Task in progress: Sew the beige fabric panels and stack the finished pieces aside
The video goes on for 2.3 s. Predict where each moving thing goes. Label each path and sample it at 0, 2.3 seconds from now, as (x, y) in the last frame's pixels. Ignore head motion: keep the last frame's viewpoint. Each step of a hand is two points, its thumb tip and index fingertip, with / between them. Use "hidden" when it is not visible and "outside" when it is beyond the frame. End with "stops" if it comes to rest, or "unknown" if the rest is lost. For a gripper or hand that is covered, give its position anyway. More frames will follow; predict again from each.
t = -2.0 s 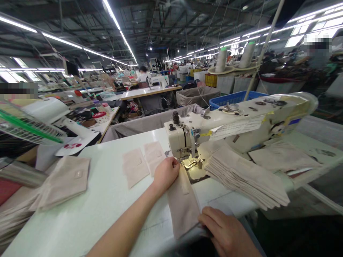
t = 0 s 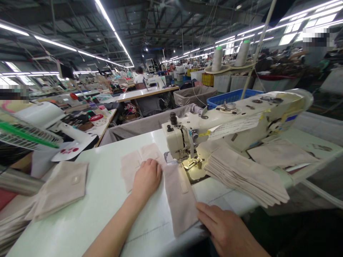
beige fabric panel: (131, 168) (108, 176)
beige fabric panel: (151, 154) (137, 169)
beige fabric panel: (180, 198) (173, 174)
left hand: (159, 165)/(159, 166) (183, 195)/(189, 186)
right hand: (217, 230)/(199, 222) (265, 163)/(264, 164)

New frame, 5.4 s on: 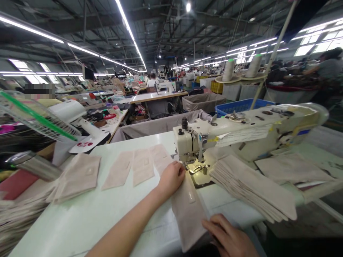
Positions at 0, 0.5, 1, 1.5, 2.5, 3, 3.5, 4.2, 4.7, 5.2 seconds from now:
beige fabric panel: (161, 158) (161, 158) (161, 158) (154, 157) (151, 159) stops
beige fabric panel: (189, 211) (187, 205) (187, 203) (185, 200) (184, 189) (182, 181) (180, 173) (176, 162) (173, 156) (171, 153)
beige fabric panel: (255, 181) (255, 181) (255, 181) (255, 181) (255, 181) (251, 179) (250, 180) (250, 178) (257, 179) (233, 218)
small thread snips: hidden (211, 240) (211, 239) (210, 242) (208, 215) (259, 174) (259, 171) (276, 173) (305, 185) (289, 235)
left hand: (182, 171)/(183, 175) (181, 168)/(181, 172) (182, 166)/(181, 171) (165, 169)/(164, 173) (193, 227)/(202, 217) (193, 212)/(200, 206) (191, 199)/(197, 194) (186, 186)/(192, 182) (184, 177)/(189, 175) (183, 175)/(187, 172)
right hand: (219, 239)/(201, 227) (223, 245)/(202, 226) (222, 243)/(203, 229) (221, 245)/(201, 224) (220, 217)/(202, 207) (253, 171)/(253, 174) (250, 168)/(251, 171) (259, 167)/(258, 169) (280, 176)/(277, 174) (248, 224)/(245, 221)

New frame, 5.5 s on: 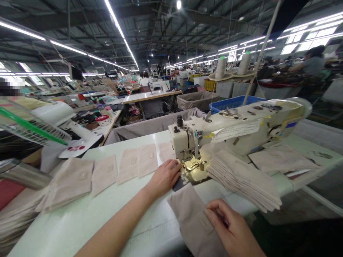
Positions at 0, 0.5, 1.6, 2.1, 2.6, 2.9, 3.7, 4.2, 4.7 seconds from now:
beige fabric panel: (147, 159) (147, 159) (147, 159) (147, 159) (139, 160) (133, 165) (136, 166) stops
beige fabric panel: (166, 153) (163, 153) (163, 153) (163, 153) (157, 155) (154, 162) (157, 163) stops
beige fabric panel: (197, 223) (193, 218) (184, 203) (185, 202) (183, 199) (183, 198) (180, 187) hidden hidden
small thread snips: (222, 218) (211, 204) (208, 235) (210, 235) (211, 236) (208, 232) (201, 213) (223, 187) (253, 166)
left hand: (180, 173)/(183, 168) (182, 177)/(182, 182) (178, 167)/(179, 171) (178, 166)/(178, 170) (163, 170)/(161, 174) (157, 184)/(156, 183) (193, 221)/(200, 210) unknown
right hand: (208, 209)/(208, 217) (198, 198)/(199, 206) (221, 238)/(199, 222) (220, 237)/(201, 223) (221, 236)/(200, 219) (220, 235)/(199, 217) (211, 216)/(192, 199) (228, 186)/(215, 176) (251, 164)/(248, 165)

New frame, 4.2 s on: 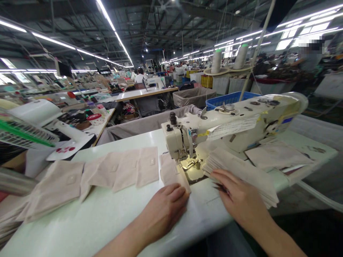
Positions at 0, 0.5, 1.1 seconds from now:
small thread snips: (220, 187) (250, 163) (249, 163)
right hand: (225, 186)/(211, 175) (248, 162)/(245, 162) (246, 161)/(243, 161)

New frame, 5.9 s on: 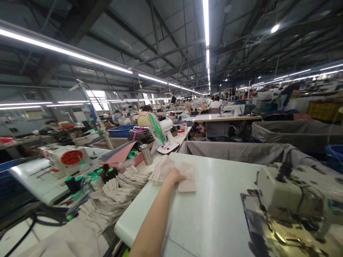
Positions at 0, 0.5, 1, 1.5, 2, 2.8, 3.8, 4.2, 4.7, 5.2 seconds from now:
beige fabric panel: hidden hidden outside outside outside outside outside outside outside (269, 248)

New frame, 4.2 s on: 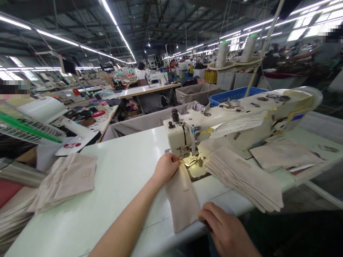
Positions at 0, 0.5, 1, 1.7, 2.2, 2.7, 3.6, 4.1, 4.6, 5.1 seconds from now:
beige fabric panel: (182, 197) (181, 192) (179, 185) (175, 174) (172, 165) (169, 157) (164, 151) (155, 152) (150, 158) (150, 158)
beige fabric panel: (245, 172) (245, 172) (245, 172) (241, 172) (246, 167) (253, 168) (235, 207) (196, 218) (198, 223) (186, 208)
small thread snips: (207, 226) (204, 219) (201, 213) (249, 162) (266, 159) (290, 163) (284, 215) (218, 209) (220, 210) (220, 225)
left hand: (176, 161)/(176, 165) (193, 227)/(200, 216) (193, 223)/(199, 208) (189, 202)/(193, 191) (184, 189)/(189, 181) (183, 178)/(187, 173) (180, 170)/(185, 166) (172, 166)/(174, 164) (192, 184)/(188, 183) (177, 166)/(179, 169)
right hand: (215, 225)/(200, 222) (217, 228)/(198, 218) (216, 216)/(197, 207) (243, 160)/(243, 159) (254, 159)/(254, 160) (269, 162)/(270, 163) (252, 200)/(252, 193) (205, 203)/(205, 206) (205, 203)/(207, 206) (207, 218)/(210, 225)

